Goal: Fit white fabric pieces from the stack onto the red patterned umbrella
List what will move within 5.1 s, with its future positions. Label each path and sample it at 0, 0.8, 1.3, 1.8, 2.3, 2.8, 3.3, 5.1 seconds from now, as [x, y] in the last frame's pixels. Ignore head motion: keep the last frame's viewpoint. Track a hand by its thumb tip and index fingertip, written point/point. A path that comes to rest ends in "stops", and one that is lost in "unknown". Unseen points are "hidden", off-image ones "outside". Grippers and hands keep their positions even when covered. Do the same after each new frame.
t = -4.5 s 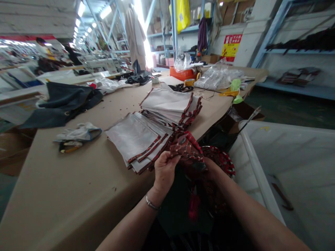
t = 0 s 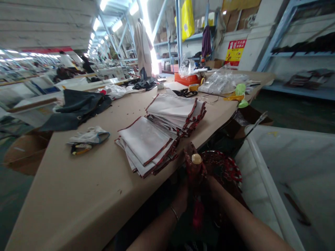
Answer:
red patterned sleeve with white lining: [195, 171] [192, 155] [207, 177] [219, 195] [218, 179] stops
red patterned sleeve with white lining: [145, 139] [145, 139] [145, 139] [145, 139] [143, 146] [161, 166] [200, 217] [192, 170]
left hand: [191, 178]/[195, 177] [179, 162]/[176, 165] [148, 156]/[148, 155] [146, 163]/[149, 166] [144, 178]/[147, 183] [145, 197]/[146, 200] [194, 212]/[189, 220] [181, 163]/[178, 167]
right hand: [197, 170]/[195, 170] [202, 162]/[194, 156] unknown

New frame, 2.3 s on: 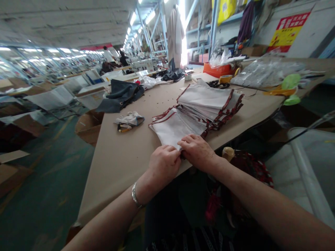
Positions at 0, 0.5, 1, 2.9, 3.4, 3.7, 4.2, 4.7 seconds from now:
red patterned sleeve with white lining: [177, 129] [191, 149] [229, 202] [222, 159] [262, 129] [258, 149] [249, 194] [249, 194]
left hand: [177, 156]/[179, 161] [178, 172]/[178, 175] [222, 196]/[215, 202] [210, 151]/[207, 154] [224, 144]/[214, 135] [192, 148]/[190, 147] [187, 147]/[188, 151] [173, 154]/[175, 156]
right hand: [184, 150]/[181, 147] [217, 168]/[207, 159] [231, 189]/[221, 194] [228, 161]/[223, 162] [254, 144]/[247, 143] unknown

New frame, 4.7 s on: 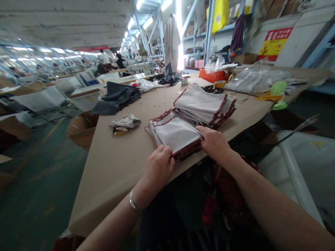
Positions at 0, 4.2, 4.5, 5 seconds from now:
right hand: [202, 138]/[195, 132] [174, 155]/[175, 158] stops

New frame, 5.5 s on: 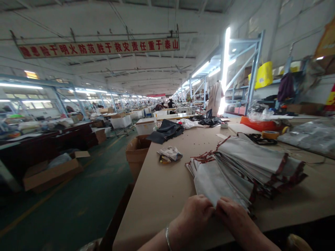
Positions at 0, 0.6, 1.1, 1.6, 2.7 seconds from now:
left hand: [210, 210]/[212, 215] [207, 217]/[211, 222] [212, 223]/[214, 226] [209, 218]/[212, 225] [214, 223]/[214, 224]
right hand: [218, 209]/[218, 216] [218, 216]/[217, 223] [219, 218]/[217, 225] [219, 219]/[217, 226] [221, 219]/[221, 222]

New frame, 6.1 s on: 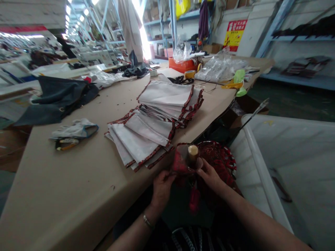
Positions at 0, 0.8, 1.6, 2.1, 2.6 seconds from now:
red patterned sleeve with white lining: [184, 162] [212, 117] [214, 174] [216, 159] [216, 159]
red patterned sleeve with white lining: [149, 128] [149, 128] [144, 124] [143, 122] [157, 147]
left hand: [175, 176]/[173, 179] [164, 119]/[163, 114] [171, 126]/[171, 125] [169, 127]/[171, 127] [151, 130]/[163, 129]
right hand: [195, 169]/[195, 159] [223, 109]/[218, 111] [217, 162]/[215, 155] [199, 178]/[195, 175] [161, 149]/[163, 133]

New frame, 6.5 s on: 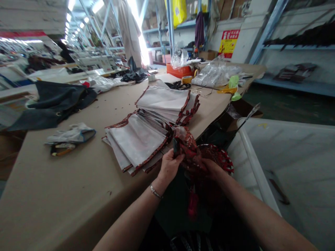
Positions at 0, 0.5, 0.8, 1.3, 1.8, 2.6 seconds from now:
red patterned sleeve with white lining: [187, 149] [186, 145] [197, 159] [214, 180] [203, 167] hidden
red patterned sleeve with white lining: [137, 138] [137, 138] [137, 138] [138, 137] [129, 140] [138, 151]
left hand: [186, 156]/[185, 152] [181, 162]/[178, 156] [143, 154]/[143, 150] [141, 164]/[143, 165] [127, 168]/[133, 171] [118, 172]/[119, 173]
right hand: [196, 159]/[192, 162] [195, 154]/[189, 148] unknown

